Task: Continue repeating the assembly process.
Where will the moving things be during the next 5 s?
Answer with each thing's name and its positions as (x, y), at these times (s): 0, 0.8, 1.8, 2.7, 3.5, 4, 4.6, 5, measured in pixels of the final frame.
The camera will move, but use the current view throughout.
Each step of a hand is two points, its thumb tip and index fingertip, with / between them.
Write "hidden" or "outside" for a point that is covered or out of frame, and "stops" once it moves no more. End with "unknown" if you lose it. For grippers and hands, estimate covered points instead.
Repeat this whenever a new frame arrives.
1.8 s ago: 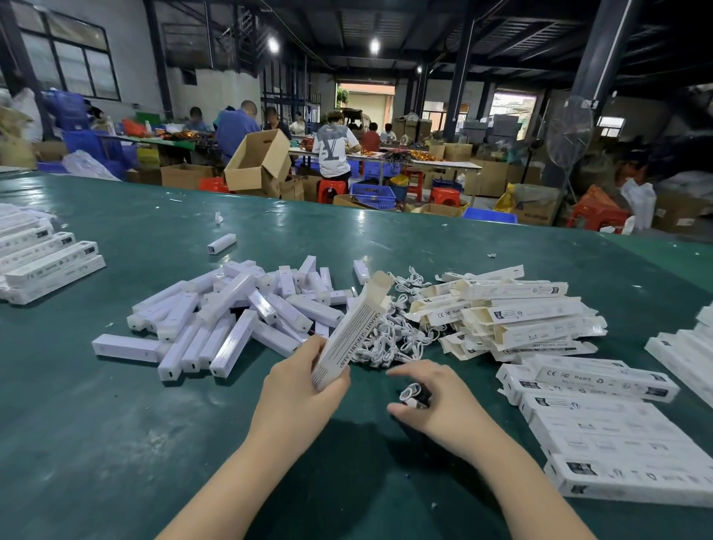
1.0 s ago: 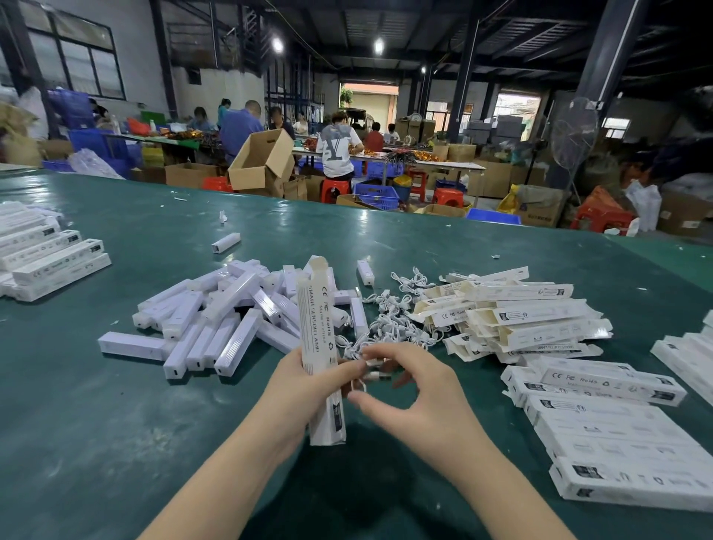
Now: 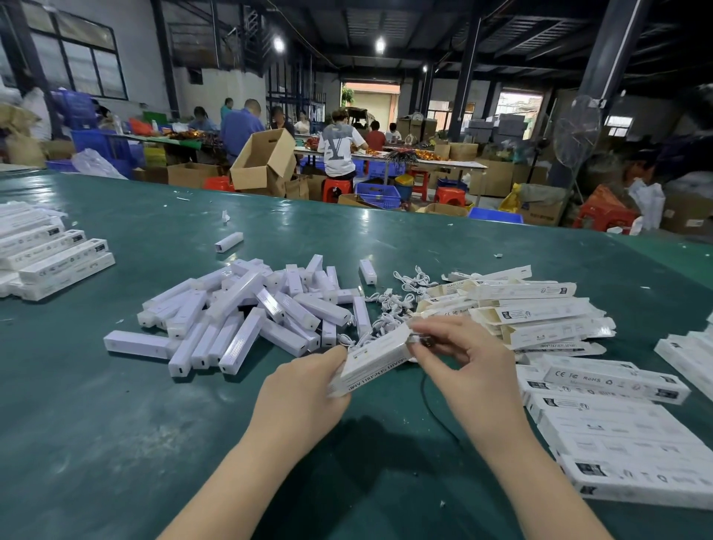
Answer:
white lamp carton: (373, 360) (375, 357) (402, 370) (395, 372) (389, 375) (395, 344) (515, 356) (613, 421)
left hand: (340, 382)/(330, 375) (351, 388)/(342, 379) (376, 402)/(388, 398) (383, 402)/(382, 403) (388, 402)/(394, 388) (368, 364)/(340, 306) (362, 370)/(339, 315) (352, 377)/(350, 339)
right hand: (410, 344)/(407, 321) (409, 353)/(396, 322) (412, 317)/(394, 307) (416, 327)/(386, 303) (387, 347)/(376, 303) (435, 323)/(445, 284) (447, 331)/(437, 331) (482, 344)/(489, 354)

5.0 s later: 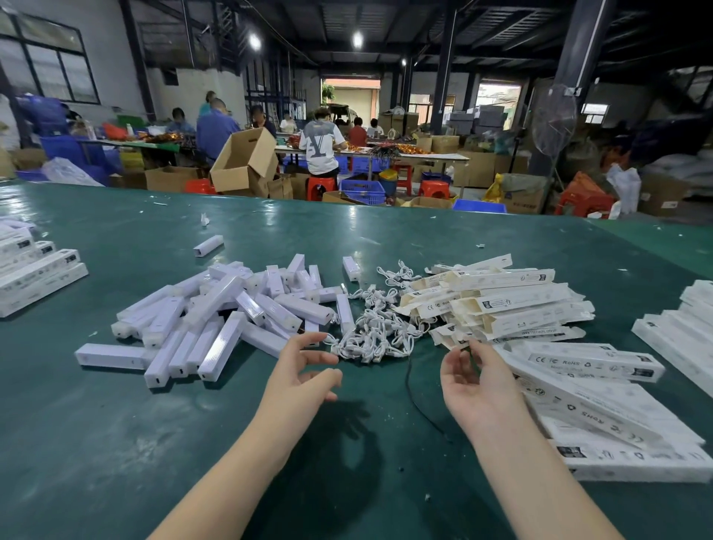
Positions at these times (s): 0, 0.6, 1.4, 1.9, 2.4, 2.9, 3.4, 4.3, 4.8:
white lamp carton: (574, 397) (574, 397) (606, 404) (589, 392) (579, 384) stops
white lamp carton: (516, 297) (516, 297) (516, 297) (516, 297) (516, 297) (511, 295) (323, 361) (334, 347) (314, 350)
left hand: (334, 375)/(331, 337) (333, 370)/(343, 361) (331, 373)/(347, 366) (331, 380)/(349, 370) (333, 387)/(358, 375) (333, 386)/(360, 375) (343, 341)/(364, 362) (345, 346)/(357, 378) (333, 338)/(353, 363)
right hand: (462, 335)/(469, 344) (443, 337)/(443, 332) (524, 361)/(514, 338) (476, 347)/(469, 328) (451, 333)/(452, 298) (464, 318)/(485, 290) (357, 401)/(330, 391) (349, 407)/(329, 391) (349, 398)/(349, 395)

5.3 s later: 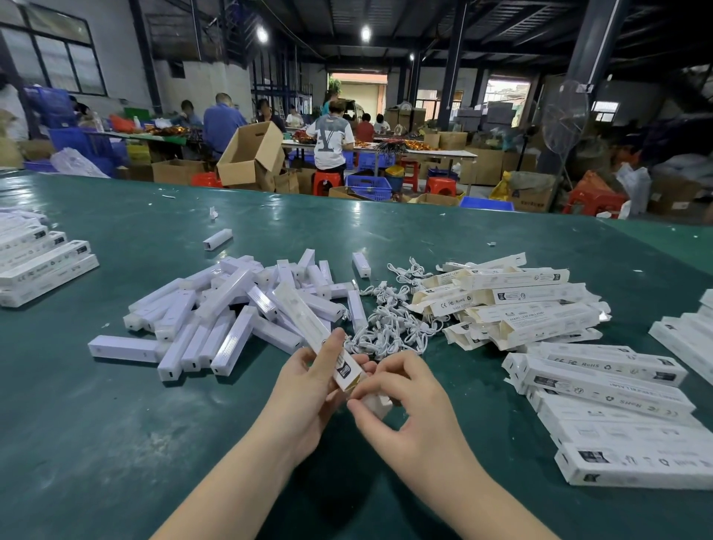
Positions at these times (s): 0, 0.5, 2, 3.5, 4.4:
white lamp carton: (321, 337) (319, 334) (291, 320) (363, 358) (373, 357)
white bar lamp: (235, 341) (235, 341) (252, 345) (462, 340) (432, 332)
left hand: (345, 329)/(349, 344) (344, 326)/(352, 344) (292, 352)/(272, 372) (338, 372)/(319, 381) (351, 378)/(340, 381)
right hand: (350, 405)/(347, 403) (355, 392)/(350, 395) (375, 384)/(371, 355) (450, 345)/(466, 313) (416, 348)/(398, 345)

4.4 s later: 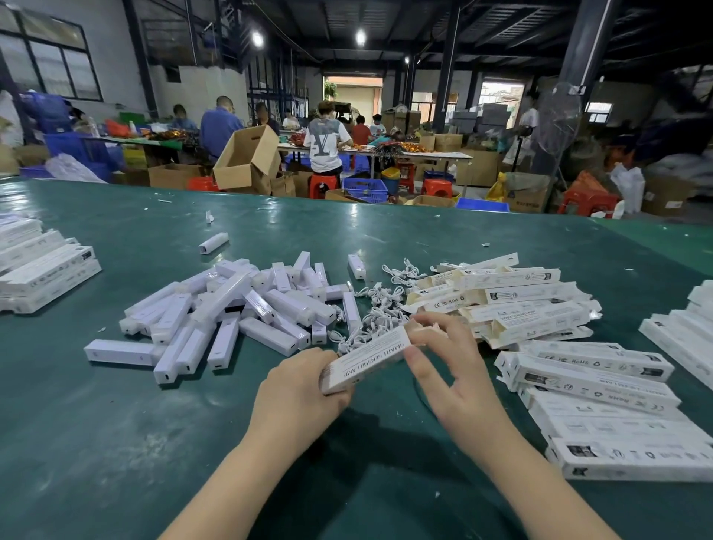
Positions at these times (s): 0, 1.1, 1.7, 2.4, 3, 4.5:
white lamp carton: (367, 359) (356, 335) (338, 357) (335, 359) (367, 353) (359, 355)
coiled white cable: hidden (416, 366) (374, 379) (370, 384) (425, 324) hidden
black twist tie: hidden (425, 409) (406, 451) (381, 477) (381, 462) (381, 462)
left hand: (344, 380)/(334, 383) (350, 372)/(344, 375) (378, 382)/(383, 376) (377, 387)/(374, 384) (331, 376)/(325, 382) (336, 376)/(332, 376)
right hand: (406, 349)/(389, 346) (418, 357)/(415, 368) (378, 370)/(376, 364) (372, 403)/(354, 367) (430, 328)/(426, 313) (397, 346)/(387, 325)

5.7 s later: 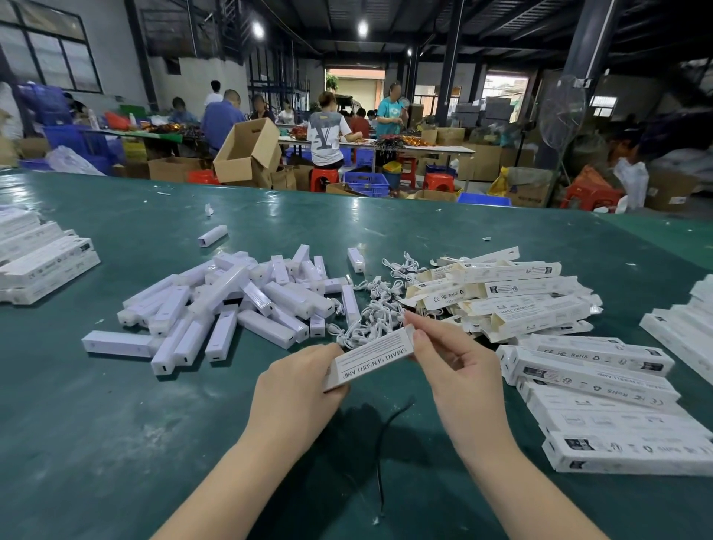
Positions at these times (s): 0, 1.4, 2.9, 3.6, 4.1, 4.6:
white lamp carton: (371, 356) (375, 338) (583, 389) stops
white lamp carton: hidden hidden hidden (526, 285) (508, 277) (321, 348)
left hand: (342, 370)/(333, 372) (365, 362)/(333, 290) (355, 367)/(376, 353) (367, 383)/(390, 384) (361, 360)/(379, 363) (324, 309)/(355, 336)
right hand: (411, 335)/(403, 315) (437, 322)/(436, 298) (450, 326)/(471, 314) (469, 315)/(461, 303) (445, 285)/(436, 250) (337, 412)/(306, 416)

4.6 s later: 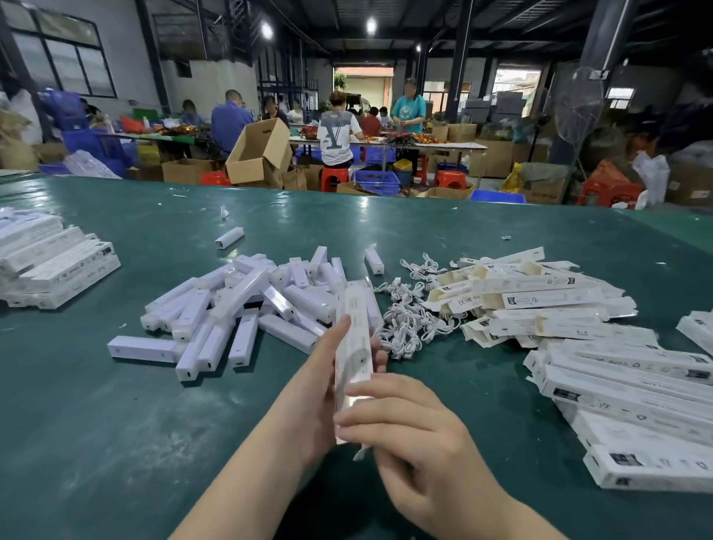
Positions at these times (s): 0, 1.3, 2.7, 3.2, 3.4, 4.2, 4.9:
white lamp carton: (353, 359) (326, 357) (334, 354) (354, 363) (356, 327) (280, 291) (379, 338)
white bar lamp: (244, 337) (244, 337) (244, 337) (244, 337) (244, 337) (248, 337) (511, 335)
left hand: (353, 316)/(383, 344) (316, 305)/(345, 332) (346, 320)/(361, 344) (389, 347)/(382, 371) (398, 360)/(389, 365) (274, 341)/(279, 350) (369, 373)/(355, 371)
right hand: (370, 424)/(339, 429) (361, 426)/(370, 414) (372, 407)/(385, 400) (354, 420)/(394, 391) (355, 411)/(394, 379) (399, 381)/(396, 374) (513, 312)/(536, 317)

